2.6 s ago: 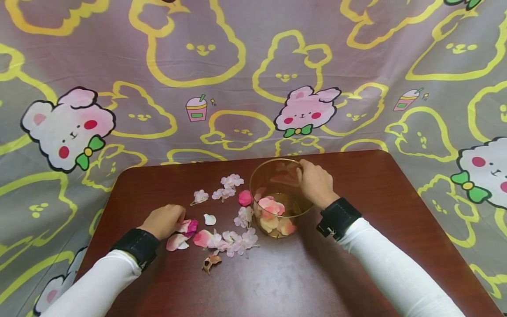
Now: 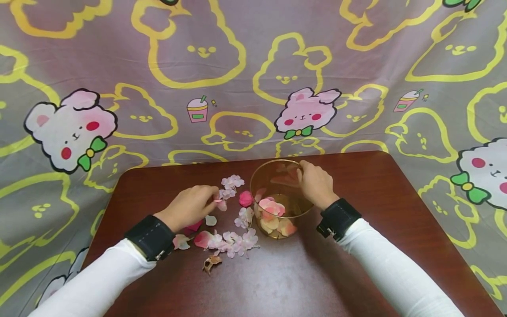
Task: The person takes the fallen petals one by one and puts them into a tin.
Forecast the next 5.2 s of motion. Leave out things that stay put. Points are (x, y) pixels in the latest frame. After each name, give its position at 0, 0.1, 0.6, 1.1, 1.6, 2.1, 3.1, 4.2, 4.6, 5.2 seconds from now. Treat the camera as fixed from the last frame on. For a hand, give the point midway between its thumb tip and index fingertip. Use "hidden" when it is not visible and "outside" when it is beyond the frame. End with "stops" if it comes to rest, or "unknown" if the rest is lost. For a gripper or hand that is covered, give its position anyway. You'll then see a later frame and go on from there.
pink and white petal: (221, 205) (223, 203) (231, 194) (244, 179) (261, 183) (270, 192) hidden hidden hidden hidden
left hand: (208, 200) (210, 199) (217, 192) (229, 178) (245, 181) (252, 188) (243, 182) (191, 206) (178, 230) (174, 241)

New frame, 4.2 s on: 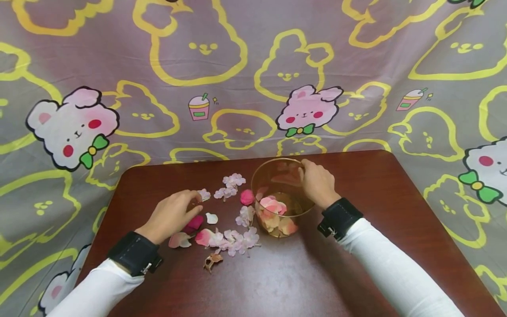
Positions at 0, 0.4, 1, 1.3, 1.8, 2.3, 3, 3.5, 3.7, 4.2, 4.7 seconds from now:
pale pink petal: (178, 240) (178, 240) (181, 239) (181, 238) (181, 236) (176, 230) (185, 219) (195, 213) (202, 212) (219, 204) (234, 194)
left hand: (192, 204) (179, 228) (175, 239) (174, 239) (173, 236) (172, 227) (177, 219) (187, 213) (192, 213) (208, 205) (221, 195)

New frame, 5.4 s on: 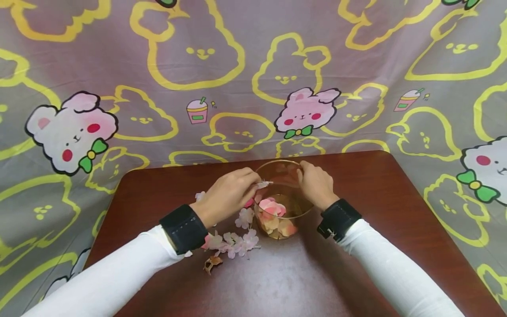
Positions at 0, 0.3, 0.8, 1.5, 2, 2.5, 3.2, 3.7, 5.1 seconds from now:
withered brown petal: (212, 263) (212, 263) (212, 263) (212, 263) (212, 263) (212, 263) (215, 264) (215, 265) (248, 224)
left hand: (249, 185) (256, 188) (261, 191) (240, 182) (219, 198) (211, 233) (208, 262) (209, 262) (238, 227)

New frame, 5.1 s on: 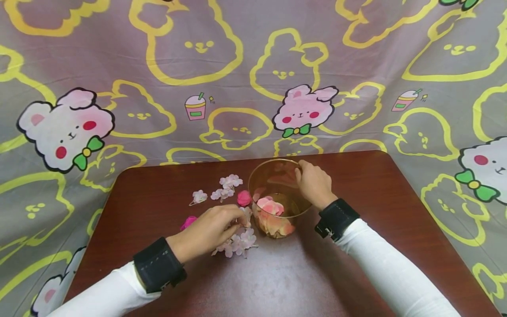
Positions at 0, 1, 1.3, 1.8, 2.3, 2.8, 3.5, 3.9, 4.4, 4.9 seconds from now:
withered brown petal: (245, 220) (271, 196) (276, 188) (277, 187) (276, 196) hidden hidden hidden hidden hidden
left hand: (234, 224) (256, 199) (260, 190) (261, 188) (263, 190) (255, 180) (217, 182) (197, 203) (180, 239) (174, 248)

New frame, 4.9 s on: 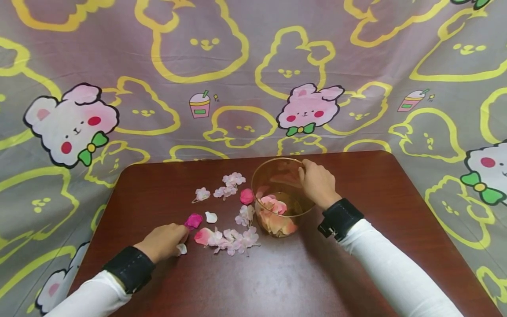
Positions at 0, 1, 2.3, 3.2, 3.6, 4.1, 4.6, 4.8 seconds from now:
white petal: (182, 248) (187, 238) (216, 207) (245, 188) (263, 190) (267, 204) stops
left hand: (177, 244) (182, 236) (210, 206) (235, 187) (251, 188) (259, 186) (247, 178) (234, 181)

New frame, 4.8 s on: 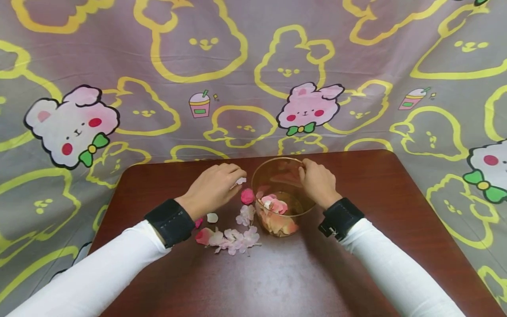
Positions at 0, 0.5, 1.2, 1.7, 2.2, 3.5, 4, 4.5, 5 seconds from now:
coral pink and cream petal: (204, 236) (204, 236) (204, 236) (206, 237) (205, 235) (221, 203) (234, 189) (251, 174) (272, 184)
left hand: (234, 181) (212, 198) (202, 229) (199, 234) (196, 234) (212, 205) (222, 193) (238, 178) (258, 184)

